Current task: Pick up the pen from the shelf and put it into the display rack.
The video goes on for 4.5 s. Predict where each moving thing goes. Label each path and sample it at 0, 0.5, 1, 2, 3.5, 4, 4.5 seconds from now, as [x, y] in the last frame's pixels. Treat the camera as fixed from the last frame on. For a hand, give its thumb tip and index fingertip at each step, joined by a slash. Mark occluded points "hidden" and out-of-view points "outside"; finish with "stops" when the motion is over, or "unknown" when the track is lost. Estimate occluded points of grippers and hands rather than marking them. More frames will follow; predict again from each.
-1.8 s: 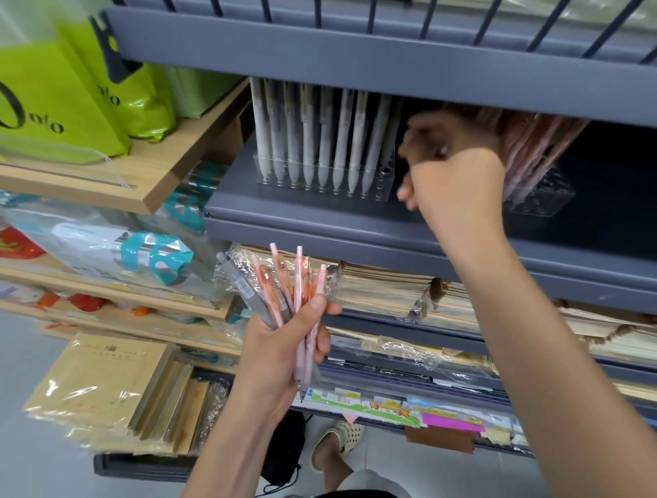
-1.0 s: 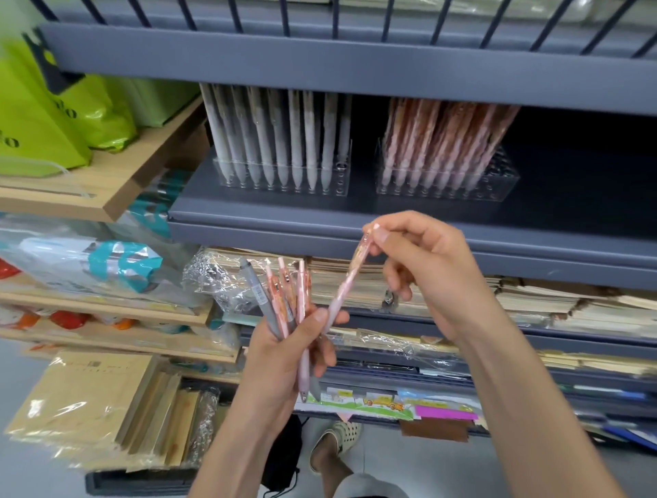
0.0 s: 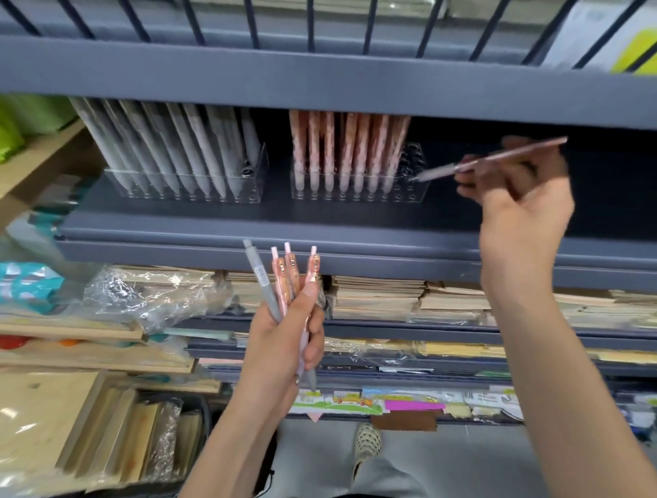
pink pen: [491, 159] [412, 133] hidden hidden hidden hidden hidden
pink pen: [310, 287] [309, 300] [287, 338] [344, 299] hidden hidden hidden
pink pen: [293, 272] [295, 275] [268, 303] [285, 310] [291, 330] [326, 338] [472, 148]
pink pen: [281, 285] [275, 291] [246, 319] [262, 326] [245, 327] [263, 333] [265, 314]
gray pen: [266, 313] [287, 290] [259, 321] [273, 329] [258, 344] [295, 399] [276, 318]
gray pen: [266, 287] [257, 291] [229, 320] [240, 326] [231, 327] [248, 330] [250, 316]
left hand: [315, 285]/[314, 304] [305, 289]/[321, 309] [280, 325]/[304, 332] [292, 328]/[309, 336] [285, 338]/[294, 365] [296, 347]/[310, 351] [287, 320]/[291, 335]
right hand: [482, 165]/[505, 146] [435, 122]/[422, 124] [421, 125]/[420, 89] [374, 263]/[362, 268] [412, 182]/[397, 193] [344, 292]/[339, 297] [526, 157]/[526, 126]

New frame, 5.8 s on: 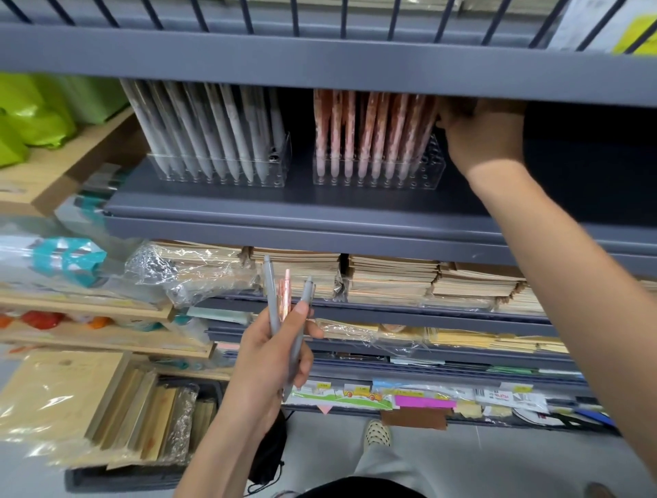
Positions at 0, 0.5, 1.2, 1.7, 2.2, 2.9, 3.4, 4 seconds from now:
pink pen: [286, 298] [276, 312] [244, 326] [218, 286] [222, 274] [215, 286] [243, 292] [396, 211]
gray pen: [302, 313] [303, 320] [291, 306] [292, 126] [279, 129] stops
gray pen: [272, 303] [261, 308] [236, 324] [206, 290] [207, 275] [202, 273] [230, 279] [276, 283]
left hand: [303, 305]/[311, 316] [301, 321]/[308, 325] [267, 337]/[281, 341] [227, 295]/[241, 308] [217, 289]/[221, 301] [203, 288]/[223, 292] [232, 298]/[249, 304] [280, 303]/[298, 299]
right hand: [441, 92]/[456, 80] [365, 246]/[361, 255] [287, 291]/[293, 283] [298, 114]/[303, 112] [267, 87]/[293, 100] [266, 146]/[261, 153] [253, 268]/[252, 263] [406, 207]/[403, 193]

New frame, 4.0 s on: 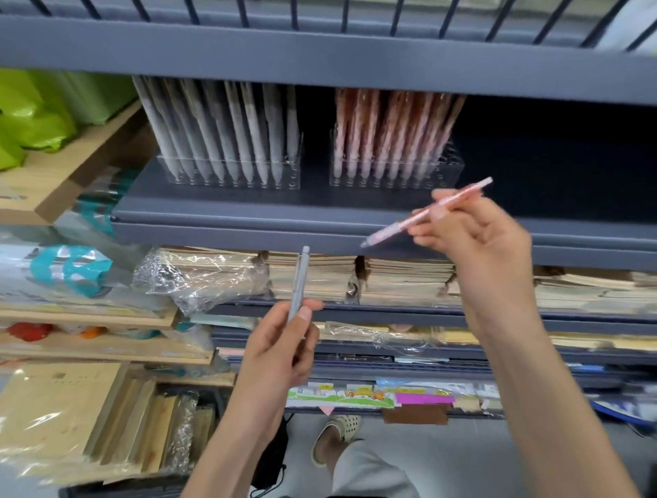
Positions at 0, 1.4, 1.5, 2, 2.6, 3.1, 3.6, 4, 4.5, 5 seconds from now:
pink pen: [426, 214] [455, 128] stops
gray pen: [299, 290] [348, 304] [342, 298] [334, 253] [320, 126] [283, 127] [277, 125] stops
left hand: [306, 310]/[322, 305] [344, 320]/[375, 300] [339, 310]/[352, 284] [316, 285]/[328, 269] [238, 229]/[230, 202] [235, 227]/[230, 198] [237, 227]/[231, 201] [145, 163]/[126, 147] [158, 138]/[162, 127] [156, 140]/[157, 130]
right hand: [435, 209]/[432, 195] [459, 131]/[461, 126] [465, 148]/[460, 137] [338, 236]/[334, 231] [358, 114]/[344, 114] [293, 90]/[291, 96] [298, 125]/[299, 112] [292, 150]/[296, 137] [285, 147]/[295, 143] [288, 149]/[295, 143]

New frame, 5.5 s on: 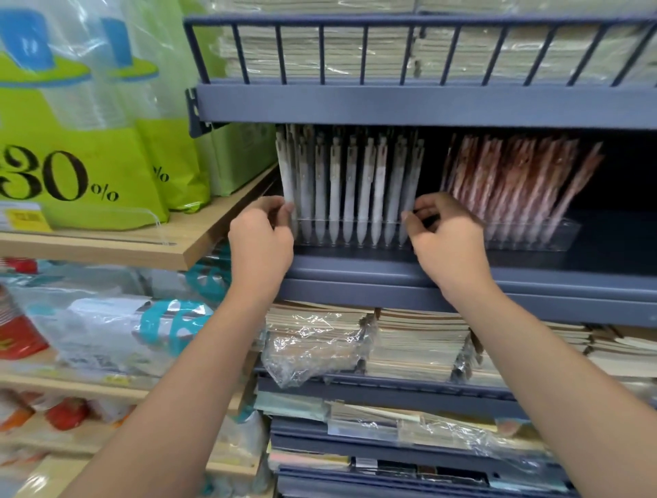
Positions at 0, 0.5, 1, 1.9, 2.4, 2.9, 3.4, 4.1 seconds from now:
left hand: [284, 201]/[283, 202] [287, 203]/[285, 202] [290, 199]/[282, 194] [289, 200]/[288, 198] [287, 200]/[285, 199] [294, 199]/[289, 197] [296, 202]/[289, 198] [307, 205]/[295, 200]

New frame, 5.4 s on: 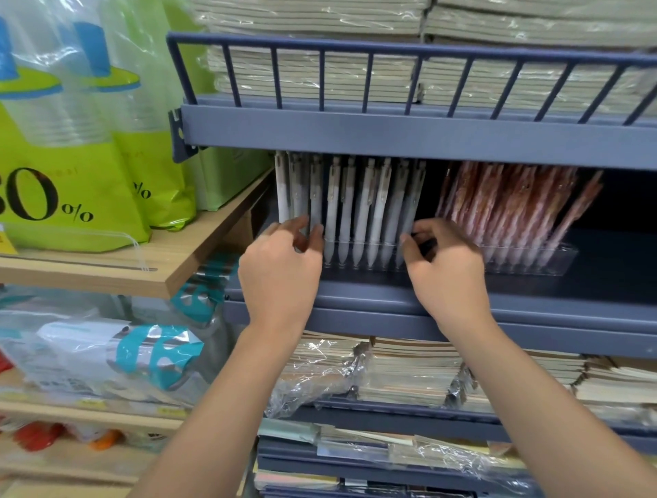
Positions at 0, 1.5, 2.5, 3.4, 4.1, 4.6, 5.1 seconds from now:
left hand: [314, 223]/[303, 216] [352, 212]/[342, 207] [334, 216]/[329, 216] [333, 216]/[327, 218] [368, 223]/[356, 222] stops

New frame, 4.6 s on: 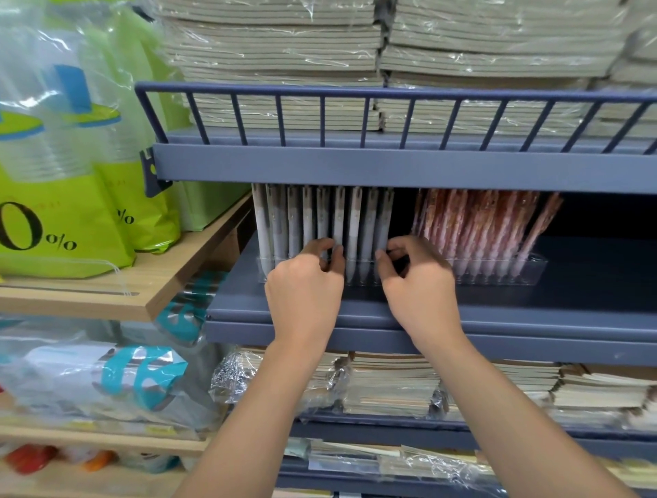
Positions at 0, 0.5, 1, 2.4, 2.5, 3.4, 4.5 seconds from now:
left hand: [339, 243]/[334, 238] [339, 240]/[335, 240] [358, 233]/[349, 235] [373, 234]/[363, 233] [373, 234]/[363, 233] [439, 249]/[436, 244] [419, 243]/[414, 245]
right hand: [384, 252]/[389, 249] [384, 251]/[388, 248] [385, 249]/[389, 248] [392, 256]/[386, 249] [392, 256]/[386, 249] [560, 271]/[553, 262] [523, 248]/[518, 244]

